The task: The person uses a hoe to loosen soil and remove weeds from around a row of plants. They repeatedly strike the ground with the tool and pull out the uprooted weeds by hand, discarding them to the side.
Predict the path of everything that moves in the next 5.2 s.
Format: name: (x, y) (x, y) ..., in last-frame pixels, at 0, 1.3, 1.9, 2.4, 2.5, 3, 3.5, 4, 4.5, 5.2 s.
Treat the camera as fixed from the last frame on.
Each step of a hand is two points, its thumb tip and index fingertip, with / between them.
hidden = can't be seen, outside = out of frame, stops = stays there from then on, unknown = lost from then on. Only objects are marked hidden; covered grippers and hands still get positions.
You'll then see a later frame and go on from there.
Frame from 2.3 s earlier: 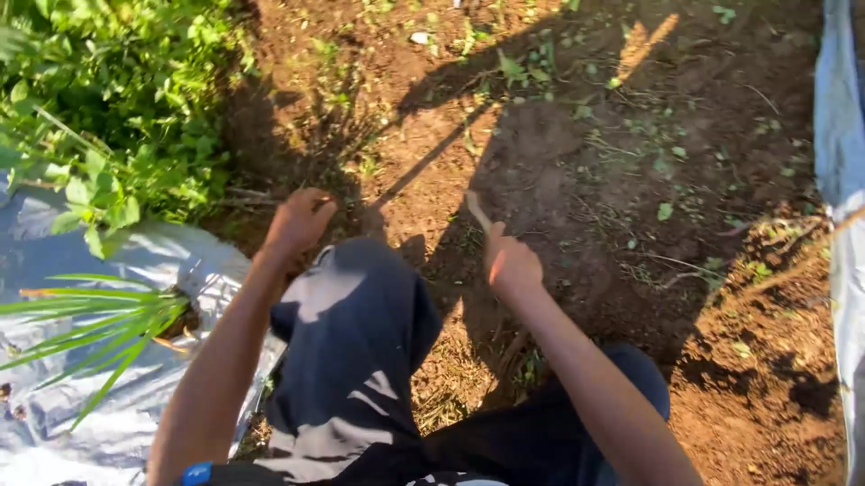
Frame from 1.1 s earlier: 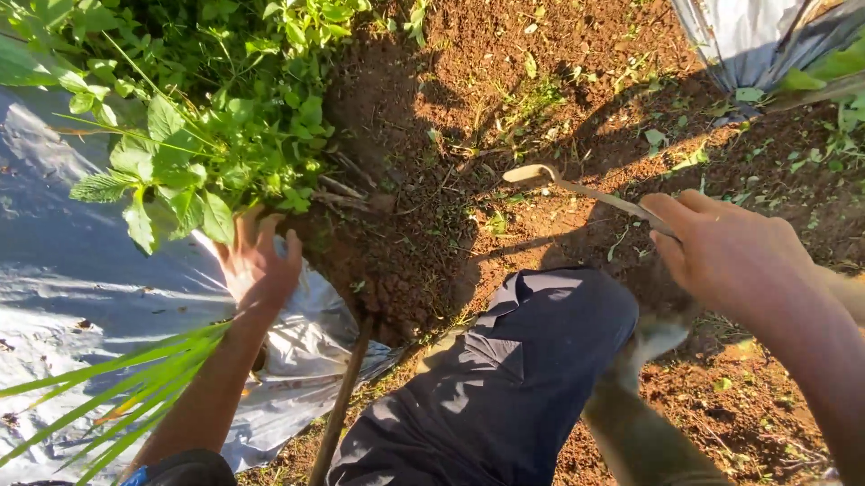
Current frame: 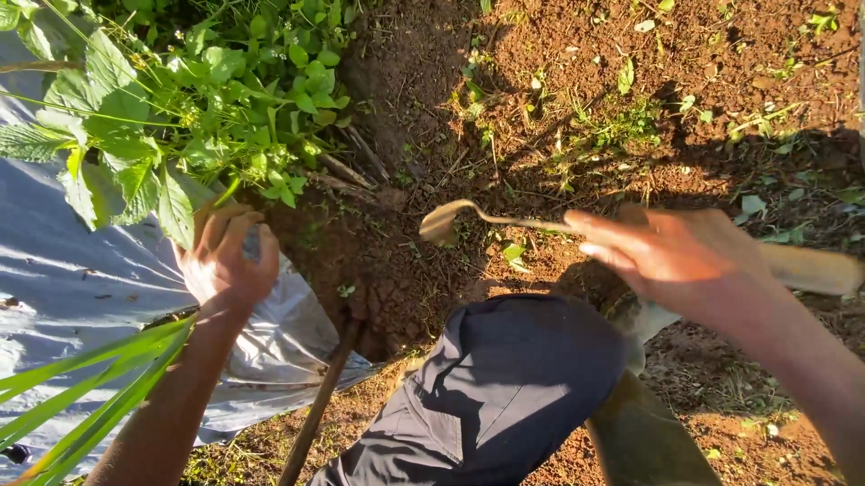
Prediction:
sickle-shaped hoe with wooden handle: (557, 228) (807, 186) (709, 78) (688, 150) (711, 151) (828, 73) outside outside outside outside
left hand: (257, 222)/(256, 220) (256, 222)/(266, 221) (260, 224)/(263, 225) (252, 223)/(247, 223) (251, 227)/(248, 225) (256, 231)/(249, 223) (329, 132)/(339, 116) outside outside outside
right hand: (604, 249)/(571, 213) (820, 239)/(833, 204) (705, 155)/(704, 138) (671, 214)/(691, 179) (709, 216)/(723, 195) (794, 159)/(834, 196) outside outside (624, 7)/(626, 19) (612, 0)/(604, 6)

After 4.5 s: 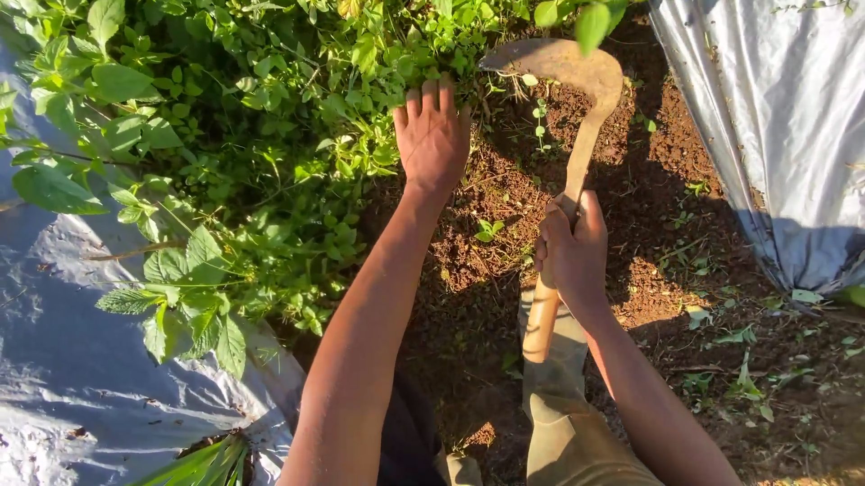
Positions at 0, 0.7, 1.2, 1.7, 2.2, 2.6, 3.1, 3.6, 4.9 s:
sickle-shaped hoe with wooden handle: (578, 165) (584, 154) (577, 157) (558, 172) (606, 148) (612, 146) (620, 138) (614, 144) (595, 160)
small clump of green weeds: hidden hidden hidden hidden hidden (478, 122) (471, 116) (464, 124) (460, 146)
left hand: (468, 102)/(446, 74) (444, 124)/(439, 115) (446, 129)/(443, 125) (450, 138)/(453, 141) (458, 136)/(454, 142) (499, 123)/(442, 93) (453, 128)/(454, 126) (439, 139)/(446, 130) (453, 151)/(456, 157)
right hand: (548, 208)/(552, 214) (542, 201)/(538, 203) (534, 203)/(530, 187) (529, 219)/(522, 210) (580, 196)/(574, 176) (601, 181)/(612, 194) (603, 173)/(609, 180) (586, 184)/(603, 189) (575, 202)/(576, 195)

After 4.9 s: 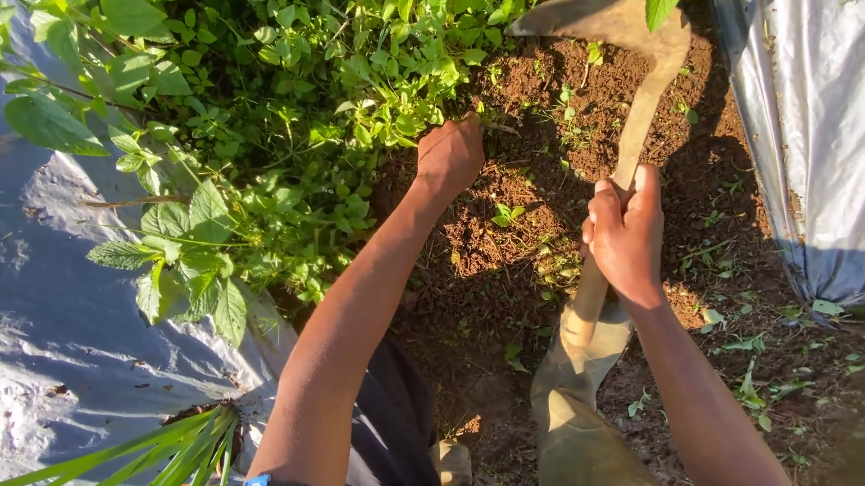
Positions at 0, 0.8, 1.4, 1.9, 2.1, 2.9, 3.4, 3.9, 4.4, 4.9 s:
sickle-shaped hoe with wooden handle: (632, 142) (599, 174) (589, 216) (589, 238) (600, 226) (651, 202) (616, 252) (609, 159) (590, 146) (594, 139)
small clump of green weeds: (484, 119) (479, 144) (485, 205) (494, 231) (496, 245) hidden hidden hidden hidden hidden
left hand: (476, 124)/(477, 132) (446, 160)/(448, 168) (482, 218)/(475, 236) (503, 278)/(502, 227) (501, 285)/(498, 237) (564, 184)/(575, 133) (556, 253)/(556, 208) (539, 226)/(542, 205) (492, 164)/(499, 150) (497, 99)/(502, 43)
right hand: (606, 185)/(606, 179) (596, 218)/(602, 205) (594, 255)/(607, 223) (601, 282)/(613, 246) (604, 268)/(613, 248) (648, 249)/(664, 229) (624, 293)/(639, 257) (589, 200)/(596, 176) (560, 188)/(565, 186) (567, 182)/(570, 173)

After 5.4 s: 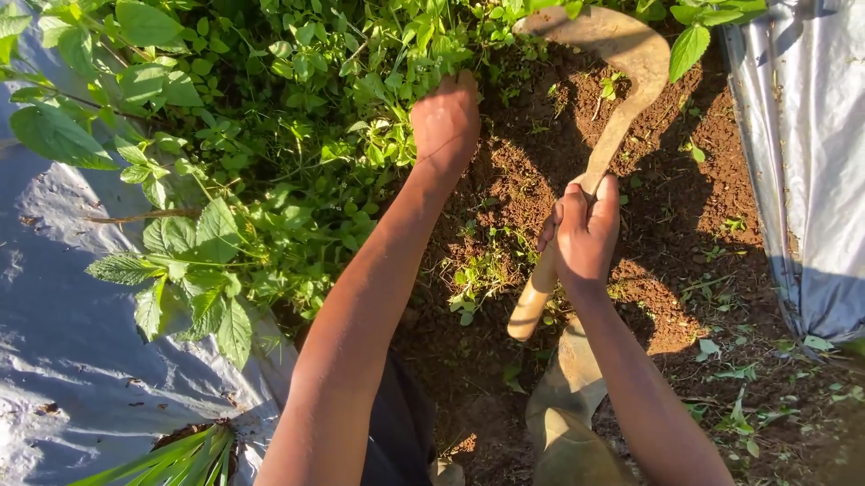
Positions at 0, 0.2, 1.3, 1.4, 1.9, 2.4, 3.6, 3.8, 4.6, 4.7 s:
sickle-shaped hoe with wooden handle: (604, 151) (563, 154) (567, 159) (567, 159) (567, 159) (567, 159) (568, 170) (615, 155) (570, 164) (598, 146)
left hand: (461, 88)/(457, 73) (457, 90)/(456, 84) (458, 99)/(462, 118) (461, 93)/(464, 124) (455, 119)/(463, 108) (457, 123)/(463, 109) (466, 114)/(470, 102) (463, 114)/(468, 103) stops
right hand: (570, 192)/(574, 193) (545, 193)/(553, 177) unknown

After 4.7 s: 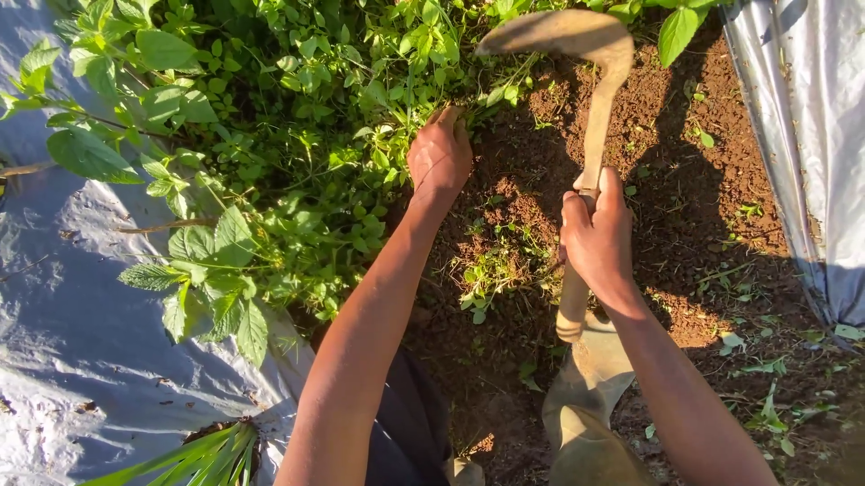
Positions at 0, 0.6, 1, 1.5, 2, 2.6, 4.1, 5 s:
sickle-shaped hoe with wooden handle: (595, 142) (563, 171) (607, 154) (565, 165) (568, 187) (570, 214) (608, 216) (623, 252)
leafy weed tuft: (459, 108) (459, 117) (465, 122) (466, 123) (462, 141) (483, 189) (479, 262) (513, 301)
left hand: (458, 123)/(465, 111) (458, 131)/(466, 118) (463, 138)/(468, 124) (462, 139)/(467, 127) (465, 159)/(471, 146) (483, 206)/(481, 200) (535, 287)/(514, 242) (540, 325)/(512, 279)
right hand: (574, 198)/(574, 187) (561, 214)/(565, 191) (569, 210)/(577, 180) (556, 214)/(569, 184) (572, 236)/(581, 210) (577, 259)/(591, 235) (610, 252)/(614, 230) (626, 296)/(631, 271)

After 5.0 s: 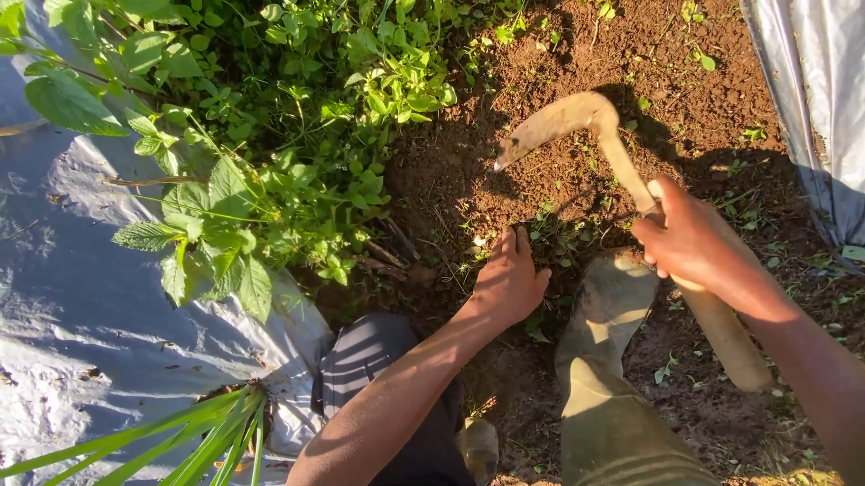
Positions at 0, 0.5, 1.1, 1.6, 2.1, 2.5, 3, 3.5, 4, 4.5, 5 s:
sickle-shaped hoe with wooden handle: (631, 182) (629, 147) (561, 131) (536, 140) (569, 131) (582, 128) (571, 130) (567, 138) (529, 152) stops
leafy weed tuft: (520, 250) (497, 265) stops
left hand: (548, 273)/(518, 230) (501, 167)/(500, 150) (456, 128)/(450, 77) (431, 113)/(428, 72) (423, 103)/(414, 106) (417, 115)/(416, 117) (413, 135)/(414, 129) (408, 125)/(412, 121) (410, 123)/(413, 119) (413, 127)/(414, 124) (412, 117)/(406, 109)
right hand: (637, 226)/(640, 204) (607, 182)/(617, 178) (539, 170)/(544, 168) (517, 178)/(527, 177) (535, 168)/(542, 142) (556, 157)/(560, 133) (547, 158)/(540, 140) (539, 167)/(545, 144) (522, 186)/(513, 172) (519, 188)/(520, 168) (520, 195)/(525, 172)

